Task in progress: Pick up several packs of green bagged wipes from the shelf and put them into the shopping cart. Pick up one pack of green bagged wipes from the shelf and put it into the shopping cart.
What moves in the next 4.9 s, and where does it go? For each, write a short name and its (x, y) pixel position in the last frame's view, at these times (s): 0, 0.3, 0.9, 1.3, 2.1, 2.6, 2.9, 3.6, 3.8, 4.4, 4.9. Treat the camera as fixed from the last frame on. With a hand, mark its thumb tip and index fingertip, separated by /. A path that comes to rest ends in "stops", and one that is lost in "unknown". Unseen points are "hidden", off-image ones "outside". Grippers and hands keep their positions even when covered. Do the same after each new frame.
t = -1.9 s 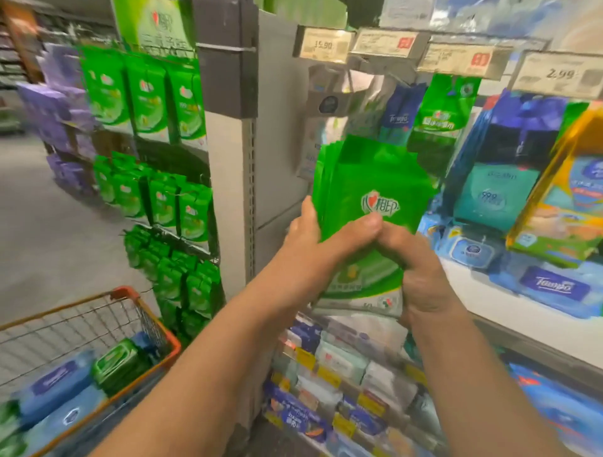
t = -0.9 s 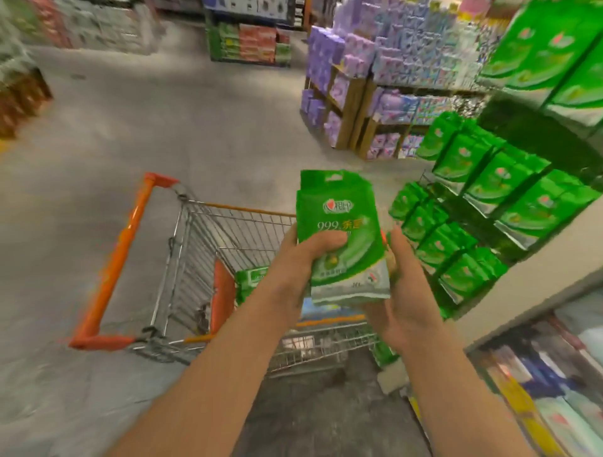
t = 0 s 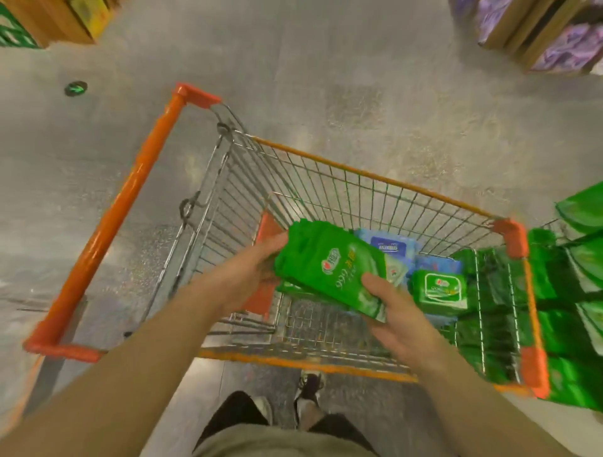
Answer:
bunch of small green wipe packs: (337, 267) (315, 295) (306, 315) (301, 312) stops
left hand: (296, 243)/(305, 255) (317, 294)/(308, 294) (303, 312)/(293, 316) (295, 308)/(278, 316) (286, 291)/(269, 261) (438, 415)/(399, 236) unknown
right hand: (356, 280)/(349, 267) (318, 303)/(325, 294) (303, 316)/(310, 315) (306, 318)/(323, 321) (324, 272)/(348, 259) (538, 413)/outside unknown

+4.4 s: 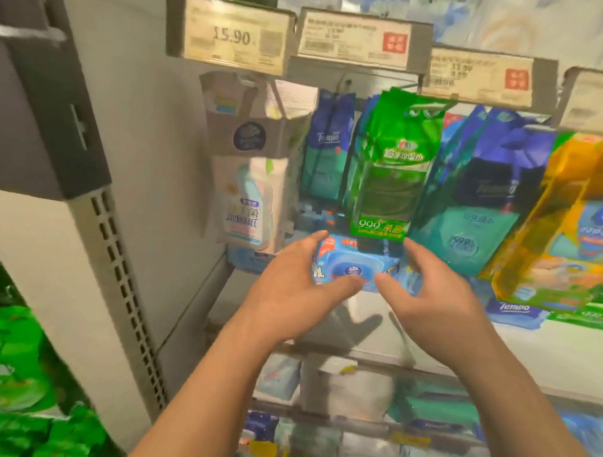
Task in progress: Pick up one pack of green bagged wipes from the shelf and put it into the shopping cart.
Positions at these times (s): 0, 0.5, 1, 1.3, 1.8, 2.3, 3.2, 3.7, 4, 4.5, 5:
tall green mini-wipes multipack: (394, 165) (392, 163) (392, 172) (390, 173) (412, 186) (472, 210) outside hidden hidden hidden outside
left hand: (356, 279)/(331, 231) (385, 192)/(348, 174) (392, 163)/(366, 167) (394, 157)/(354, 159) (406, 168)/(371, 177) (473, 219)/(409, 184) outside unknown
right hand: (375, 275)/(400, 240) (374, 200)/(380, 193) (374, 182)/(385, 177) (369, 184)/(378, 179) (382, 190)/(388, 183) (439, 239)/(431, 208) outside unknown

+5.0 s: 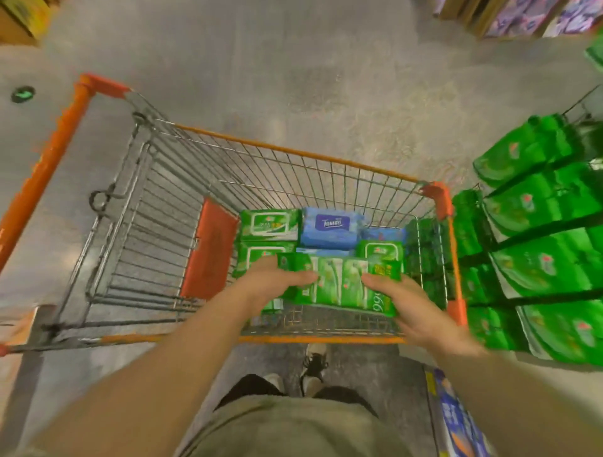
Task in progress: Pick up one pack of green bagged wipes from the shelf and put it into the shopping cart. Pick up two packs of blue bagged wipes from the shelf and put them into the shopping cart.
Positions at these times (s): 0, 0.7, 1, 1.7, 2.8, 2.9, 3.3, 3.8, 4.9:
tall green mini-wipes multipack: (339, 282) (327, 304) (320, 306) (312, 304) stops
left hand: (325, 270)/(292, 257) (319, 304)/(297, 301) (307, 307)/(296, 302) (312, 277)/(289, 267) (366, 206)/(329, 70) (372, 218)/(339, 65) outside unknown
right hand: (361, 269)/(375, 260) (336, 300)/(338, 299) (323, 303)/(325, 304) (332, 293)/(340, 288) (444, 183)/(496, 117) (455, 194)/(519, 121) unknown

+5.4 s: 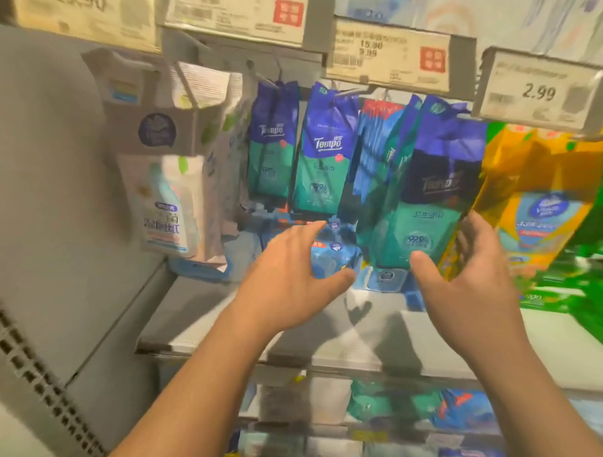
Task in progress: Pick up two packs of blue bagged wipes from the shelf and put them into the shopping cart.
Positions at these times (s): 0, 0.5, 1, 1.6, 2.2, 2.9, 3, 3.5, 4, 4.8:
pair of blue-teal Tempo wipe bags: (429, 188) (425, 192) (426, 196) (487, 219) (476, 325) hidden hidden hidden hidden hidden
left hand: (350, 270)/(328, 220) (415, 207)/(356, 180) (426, 199)/(377, 192) (500, 257)/(427, 219) (521, 428)/(377, 321) unknown
right hand: (413, 252)/(452, 213) (408, 221)/(422, 213) (415, 210)/(417, 203) (500, 256)/(465, 215) (499, 397)/(417, 335) unknown

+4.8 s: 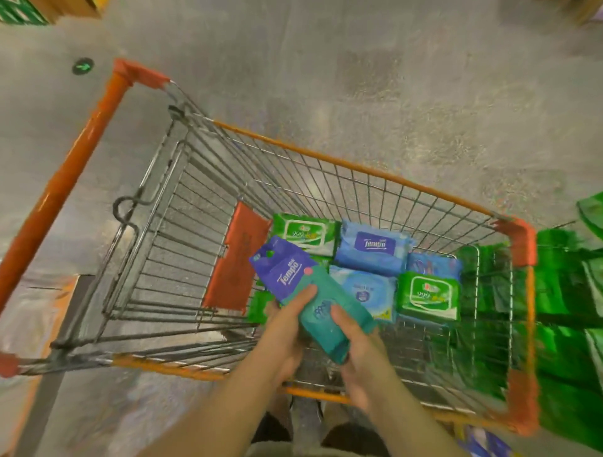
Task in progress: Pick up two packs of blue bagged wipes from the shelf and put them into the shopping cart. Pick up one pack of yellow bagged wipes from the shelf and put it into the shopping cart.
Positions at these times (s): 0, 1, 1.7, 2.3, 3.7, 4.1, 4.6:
pair of blue-teal Tempo wipe bags: (311, 297) (291, 245) (288, 252) (288, 252) hidden hidden hidden
left hand: (324, 291)/(305, 283) (291, 237)/(289, 246) (304, 248)/(278, 230) (452, 319)/(334, 124) unknown
right hand: (330, 311)/(332, 299) (281, 262)/(288, 261) (344, 245)/(365, 229) (542, 269)/outside unknown

